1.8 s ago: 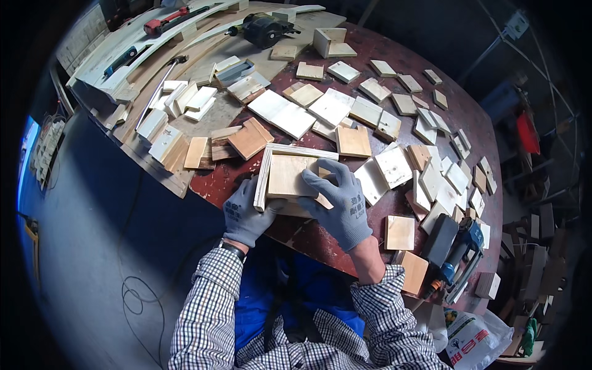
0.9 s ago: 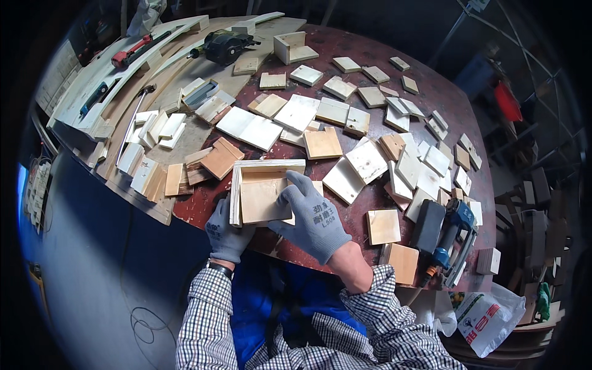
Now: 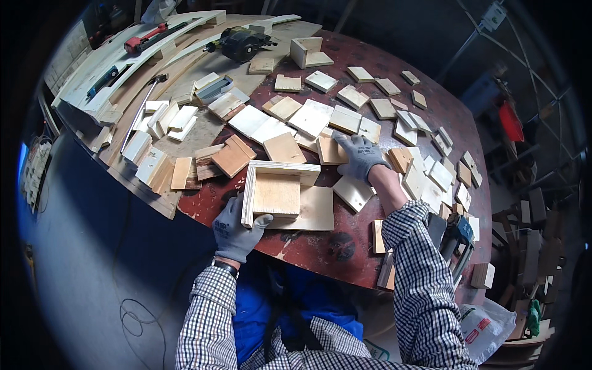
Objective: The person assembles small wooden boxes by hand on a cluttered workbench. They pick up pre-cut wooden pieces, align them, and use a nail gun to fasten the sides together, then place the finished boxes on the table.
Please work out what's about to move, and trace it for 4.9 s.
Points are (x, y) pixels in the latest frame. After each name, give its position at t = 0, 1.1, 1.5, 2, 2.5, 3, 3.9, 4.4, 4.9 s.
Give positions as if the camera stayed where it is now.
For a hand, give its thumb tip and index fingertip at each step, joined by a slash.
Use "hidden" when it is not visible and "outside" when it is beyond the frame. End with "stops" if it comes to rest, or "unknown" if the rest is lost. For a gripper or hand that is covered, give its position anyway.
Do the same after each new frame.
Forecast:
partly built wooden box: (282, 194) (279, 190) (276, 191) (272, 186) (282, 199) (285, 199) (283, 200) (282, 193) (280, 192)
light orange notched wood block: (331, 150) (279, 193) (276, 192) (278, 194) (309, 145) stops
white wood square with knot: (379, 171) (379, 171) (379, 171) (379, 171) (403, 153) (425, 137) (341, 164) stops
tan rough-edged notched block: hidden hidden hidden hidden hidden (384, 169) (404, 140) (291, 197) (280, 196)
left hand: (276, 216)/(250, 193) (272, 213)/(251, 190) (269, 215)/(250, 189) (263, 213)/(246, 194) (270, 219)/(248, 196) (273, 219)/(252, 196) (275, 219)/(253, 196) (273, 217)/(254, 198) (270, 214)/(254, 195)
right hand: (342, 169)/(337, 134) (288, 218)/(312, 173) (284, 220)/(307, 173) (285, 221)/(297, 189) (350, 150)/(359, 131) (433, 143)/(434, 141) (423, 151)/(428, 127) (288, 221)/(308, 185) (279, 219)/(305, 179)

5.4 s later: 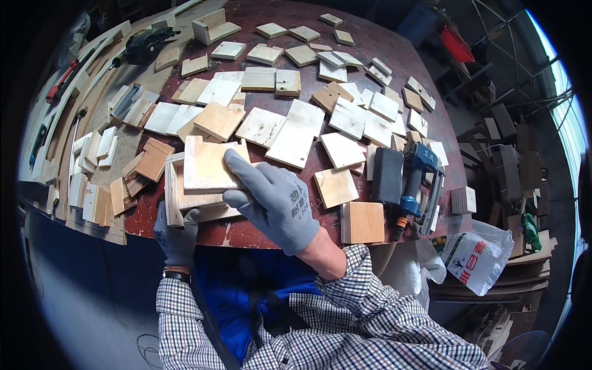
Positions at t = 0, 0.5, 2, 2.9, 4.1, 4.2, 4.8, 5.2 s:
partly built wooden box: (190, 190) (210, 183) (206, 180) (204, 180) (199, 192) (201, 192) (209, 187) (210, 186)
tan rough-edged notched block: (213, 165) (260, 100) stops
pale peach wood square: (336, 187) (336, 187) (202, 181) (198, 182) (184, 191) (184, 192) (195, 187) (198, 185)
orange-brown plywood square: (364, 222) (364, 222) (364, 222) (364, 222) (352, 226) (350, 227) (303, 187) (303, 187)
orange plywood square: hidden hidden hidden hidden hidden hidden (353, 197) (344, 211)
left hand: (198, 209)/(178, 196) (199, 208)/(178, 197) (208, 206)/(184, 192) (198, 203)/(178, 195) (178, 211)/(165, 204) (180, 211)/(167, 204) (196, 209)/(176, 201) (198, 207)/(179, 199)
right hand: (227, 197)/(232, 154) (344, 164)/(352, 154) (232, 211)/(215, 167) (217, 214)/(227, 173) (349, 249)/(343, 201) (350, 246)/(341, 200) (339, 215)/(359, 166) (323, 193)/(334, 161)

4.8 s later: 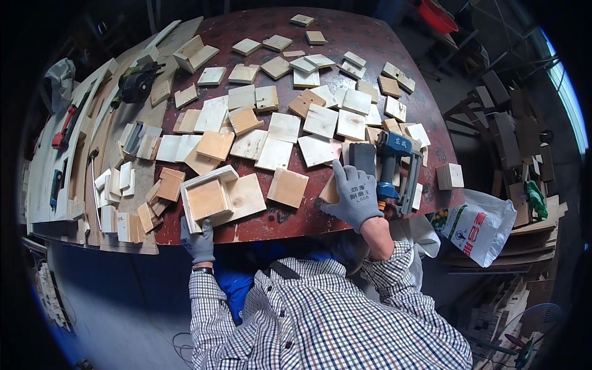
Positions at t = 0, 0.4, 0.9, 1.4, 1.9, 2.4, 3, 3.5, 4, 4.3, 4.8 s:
orange plywood square: (330, 190) (326, 201) stops
white wood square: (316, 150) (316, 150) (314, 139) (218, 193) (210, 197) (213, 192) (292, 144) stops
blue nail gun: (396, 169) (396, 169) (396, 169) (396, 169) (396, 169) (396, 169) (396, 169) (396, 169) (397, 167) (405, 167) (425, 182)
left hand: (210, 216)/(193, 212) (212, 214)/(195, 210) (217, 214)/(200, 210) (217, 214)/(199, 205) (218, 213)/(200, 204) (217, 211)/(200, 204) (208, 215)/(194, 212) (198, 217)/(184, 212) stops
right hand: (324, 205)/(335, 162) (311, 187)/(316, 159) (321, 143)/(324, 139) (224, 181)/(242, 187) (228, 213)/(209, 195) (229, 210)/(214, 192) (312, 162)/(317, 140) (404, 175)/(418, 173) (373, 169)/(402, 159) (388, 176)/(410, 160) (410, 179)/(431, 172)

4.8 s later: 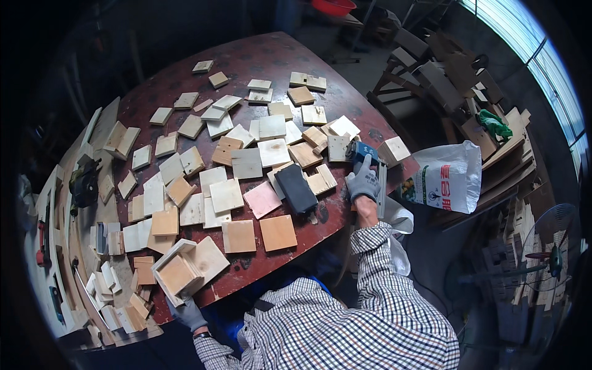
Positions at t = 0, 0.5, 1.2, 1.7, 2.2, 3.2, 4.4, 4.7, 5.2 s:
blue nail gun: (367, 169) (364, 173) (360, 185) stops
pale wood square with dark holes: (339, 148) (339, 148) (324, 130) (216, 242) (179, 270) (173, 264) (262, 186) stops
left hand: (181, 288)/(170, 289) (179, 290)/(170, 291) (185, 287)/(173, 288) (191, 283)/(178, 284) (194, 282)/(179, 283) (185, 285)/(175, 285) stops
right hand: (352, 174)/(371, 156) (349, 157)/(364, 149) (336, 136)/(334, 128) (222, 229)/(216, 221) (197, 276)/(177, 257) (192, 269)/(180, 256) (335, 184)/(339, 172) (299, 193)/(309, 175) (292, 216)/(303, 184)

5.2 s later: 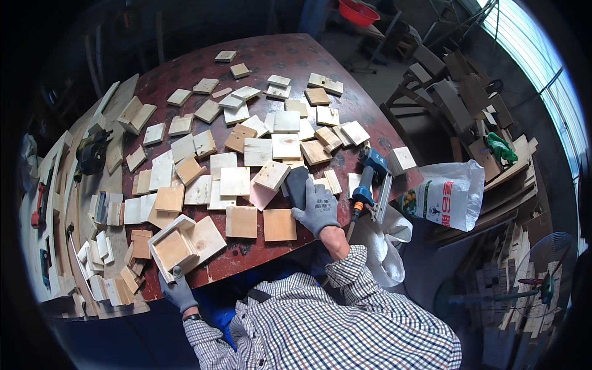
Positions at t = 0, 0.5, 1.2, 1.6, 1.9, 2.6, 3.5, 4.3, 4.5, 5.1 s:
whitish grained wood square: (354, 132) (354, 132) (348, 133) (346, 134) (345, 136) (273, 167) (187, 252) (171, 252) (170, 253) (330, 114)
left hand: (176, 265)/(166, 265) (177, 265)/(167, 265) (178, 266)/(168, 266) (177, 267)/(167, 267) (179, 266)/(168, 268) (180, 264)/(169, 264) (185, 261)/(171, 260) stops
right hand: (296, 210)/(311, 180) (316, 192)/(324, 174) (352, 139)/(354, 139) (345, 149)/(348, 132) (350, 145)/(347, 137) (290, 152)/(284, 153) (195, 232)/(193, 225) (195, 260)/(177, 247) (194, 259)/(177, 247) (334, 117)/(333, 121)

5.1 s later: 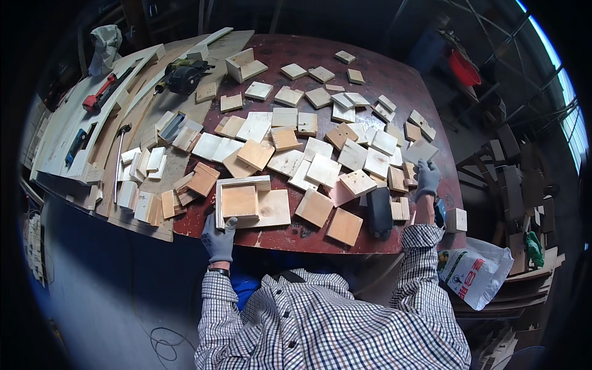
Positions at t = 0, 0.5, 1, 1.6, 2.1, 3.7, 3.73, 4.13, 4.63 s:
light orange notched wood block: (255, 154) (255, 154) (255, 154) (255, 154) (255, 154) (255, 154) (255, 154) (255, 154) (299, 153)
orange-brown plywood square: (314, 207) (314, 207) (314, 207) (303, 198) (305, 202) (313, 202) stops
whitish grained wood square: (420, 154) (415, 155) (421, 185) stops
right hand: (421, 157)/(418, 161) (400, 160)/(410, 152) (312, 223)/(322, 190) (303, 215)/(316, 178) (307, 222)/(320, 185) (322, 194)/(324, 187) (325, 195)/(328, 187) (260, 167)/(262, 144) (312, 151)/(300, 154)

